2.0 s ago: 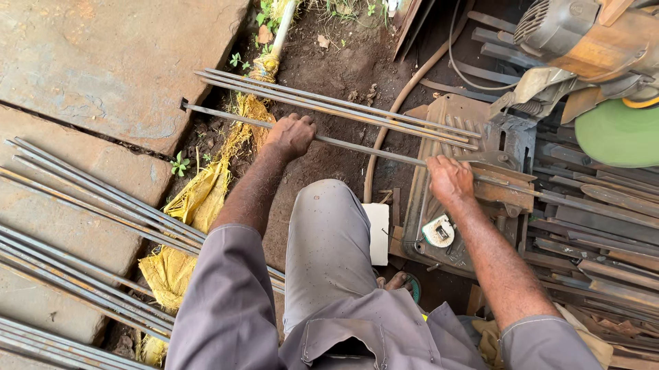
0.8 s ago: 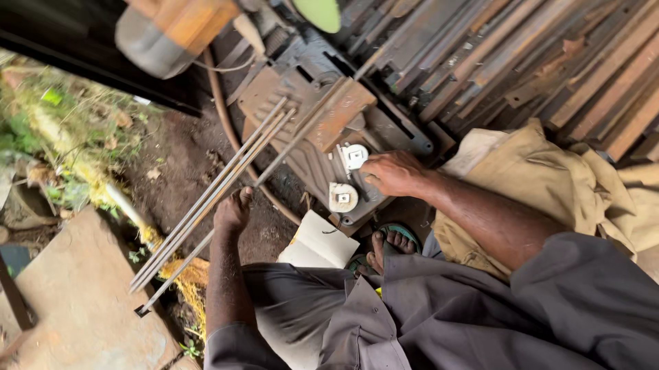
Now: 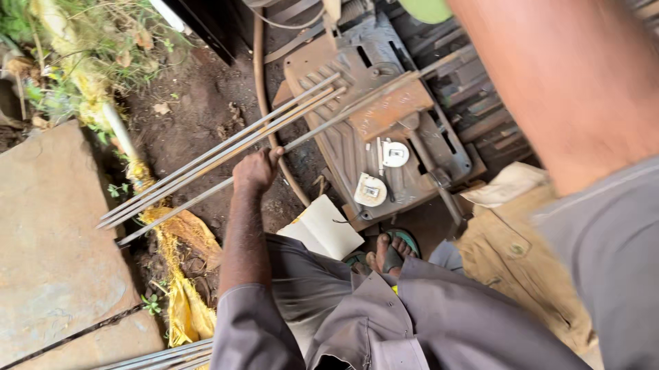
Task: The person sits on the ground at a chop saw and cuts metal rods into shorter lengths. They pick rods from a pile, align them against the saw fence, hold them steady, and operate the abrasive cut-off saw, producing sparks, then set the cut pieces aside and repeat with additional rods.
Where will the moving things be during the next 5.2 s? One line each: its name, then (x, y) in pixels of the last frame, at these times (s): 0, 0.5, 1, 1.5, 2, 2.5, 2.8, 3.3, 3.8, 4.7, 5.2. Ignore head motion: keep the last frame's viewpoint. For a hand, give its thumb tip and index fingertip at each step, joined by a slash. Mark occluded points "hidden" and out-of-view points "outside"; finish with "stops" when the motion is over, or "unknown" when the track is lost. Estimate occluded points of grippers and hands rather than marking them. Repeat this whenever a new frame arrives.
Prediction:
orange chop saw head with green disc: (412, 6) outside outside outside outside outside outside (475, 9) (474, 14) (463, 20) (474, 16)
grey steel rod: (275, 153) (264, 154) (239, 161) (241, 160) (241, 161) (242, 156) (244, 158) (246, 158) (247, 158) (244, 159) (253, 153)
left hand: (281, 148)/(268, 156) (270, 152)/(260, 152) (257, 151)/(244, 153) (260, 151)/(243, 150) (260, 150)/(246, 151) (261, 150)/(245, 149) (262, 149)/(246, 150) (262, 149)/(251, 159) (265, 148)/(253, 158) (263, 152)/(250, 160) (266, 148)/(255, 153)

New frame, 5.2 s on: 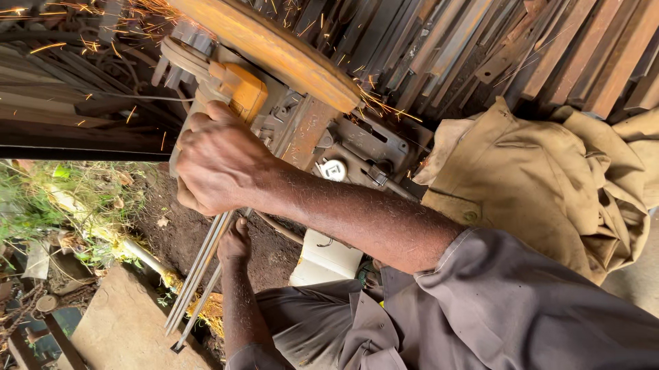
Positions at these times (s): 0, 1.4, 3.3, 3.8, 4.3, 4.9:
orange chop saw head with green disc: (245, 82) (252, 87) hidden hidden (157, 44) (157, 44)
steel gauge rod with black end stop: (239, 226) (242, 225) (249, 236) (249, 236) (274, 230) (285, 224)
grey steel rod: (237, 224) (241, 222) (222, 229) (216, 242) (217, 236) hidden
left hand: (241, 216)/(242, 221) (241, 216)/(244, 223) (217, 232)/(215, 232) (230, 241)/(218, 244) (280, 243)/(280, 238) (354, 97)/(346, 101)

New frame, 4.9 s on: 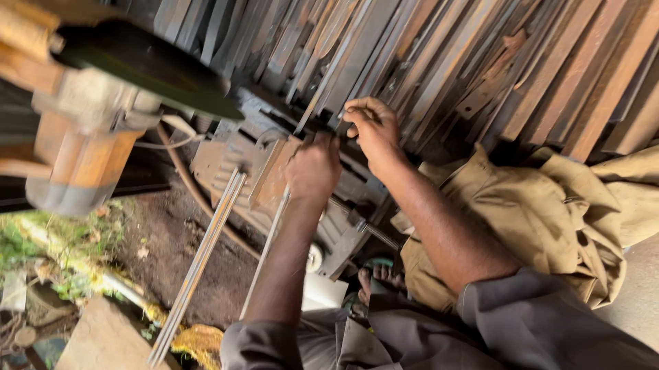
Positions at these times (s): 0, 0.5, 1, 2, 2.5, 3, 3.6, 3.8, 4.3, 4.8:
steel gauge rod with black end stop: (266, 252) (266, 252) (266, 252) (266, 252) (266, 252) (266, 252) (268, 252) (268, 245) (236, 263) (224, 260)
long grey steel rod: (329, 70) (347, 30) (335, 65) (245, 239) (224, 278) (214, 291) (212, 287) (212, 287) (210, 291) (206, 288)
left hand: (332, 144)/(325, 147) (316, 102)/(309, 97) (304, 143)/(295, 130) (244, 244)/(241, 245) (215, 288)/(214, 289) (218, 289)/(216, 290) (241, 300)/(227, 293) (248, 296)/(246, 290) (216, 321)/(213, 318) (186, 324)/(190, 320)
right hand: (349, 112)/(346, 108) (350, 102)/(348, 100) (356, 96)/(354, 95) (321, 214)/(319, 204) (323, 211)/(324, 201) (309, 227)/(309, 218) (281, 237)/(265, 232) (275, 231)/(266, 225) (254, 243)/(249, 233) (236, 241)/(227, 235)

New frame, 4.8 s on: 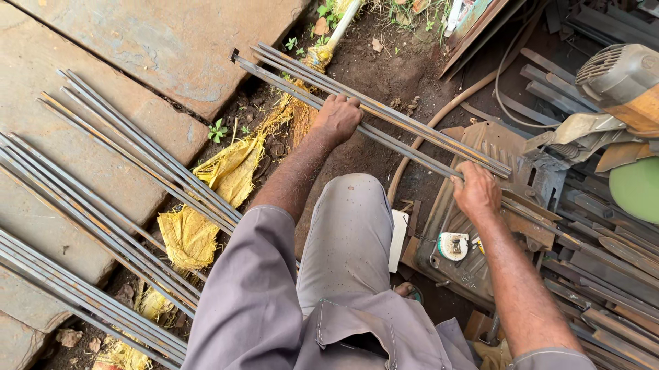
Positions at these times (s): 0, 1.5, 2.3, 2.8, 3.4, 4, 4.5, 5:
orange chop saw head with green disc: (628, 118) (628, 118) (615, 143) (608, 157) (629, 146) (635, 145) (630, 142) (568, 139)
steel gauge rod with black end stop: (379, 141) (366, 156) (381, 154) (379, 148) (381, 143) (393, 148) (391, 144) (375, 143)
long grey steel rod: (381, 136) (378, 157) (390, 155) (385, 149) (386, 143) (400, 149) (397, 146) (382, 143)
left hand: (353, 118)/(352, 120) (386, 157)/(369, 152) (414, 161)/(389, 155) (410, 156)/(388, 155) (405, 148)/(380, 147) (425, 157)/(399, 154) (428, 162)/(408, 145) (408, 161)/(387, 152)
right hand: (453, 178)/(460, 171) (435, 207)/(447, 186) unknown

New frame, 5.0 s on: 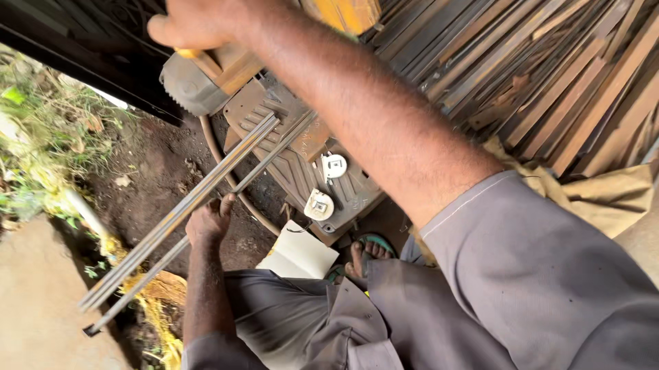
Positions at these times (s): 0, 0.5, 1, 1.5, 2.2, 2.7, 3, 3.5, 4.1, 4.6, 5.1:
orange chop saw head with green disc: (247, 46) (291, 34) (286, 29) (285, 29) (285, 30) (286, 30) (291, 35) (299, 43) (302, 49) stops
steel gauge rod with black end stop: (221, 203) (219, 204) (211, 208) (209, 210) (211, 210) (209, 211) (213, 209) (216, 210) (217, 206) stops
long grey steel rod: (221, 200) (215, 202) (206, 207) (205, 208) (207, 208) (205, 209) (209, 208) (212, 208) (214, 204) stops
left hand: (233, 198)/(223, 209) (225, 201)/(213, 206) (223, 198)/(212, 207) (221, 201)/(212, 217) (224, 199)/(214, 208) (223, 198)/(214, 212) (225, 198)/(215, 217) (227, 198)/(216, 220) (229, 198)/(219, 215) (231, 198)/(221, 207) (229, 198)/(220, 215)
right hand: (159, 26)/(189, 20) (222, 97)/(254, 106) (209, 95)/(237, 91) (214, 89)/(247, 101) (212, 96)/(238, 98) (207, 87)/(246, 103) (215, 97)/(253, 112) (223, 104)/(258, 117) (229, 113)/(262, 118) (238, 114)/(261, 115) (241, 114)/(265, 121)

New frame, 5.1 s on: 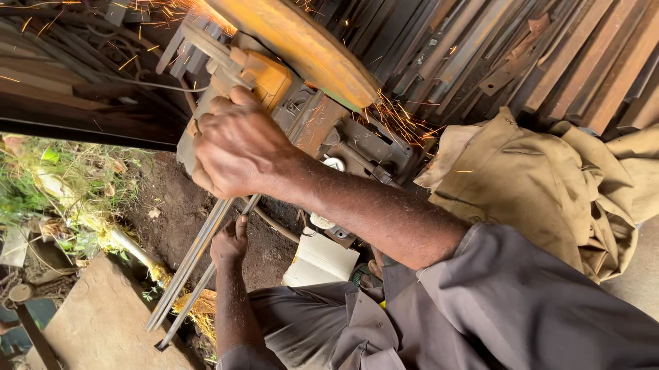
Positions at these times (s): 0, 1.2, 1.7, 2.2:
orange chop saw head with green disc: (266, 72) (275, 79) (246, 94) hidden
steel gauge rod with black end stop: (238, 223) (238, 225) (264, 237) (290, 191)
long grey steel rod: (236, 221) (236, 223) (250, 229) (221, 231)
left hand: (244, 216)/(242, 231) (244, 217)/(240, 228) (253, 221)/(251, 225) (222, 238)/(214, 241)
right hand: (208, 163)/(235, 163) (227, 169)/(244, 156) (169, 121)/(183, 115) unknown

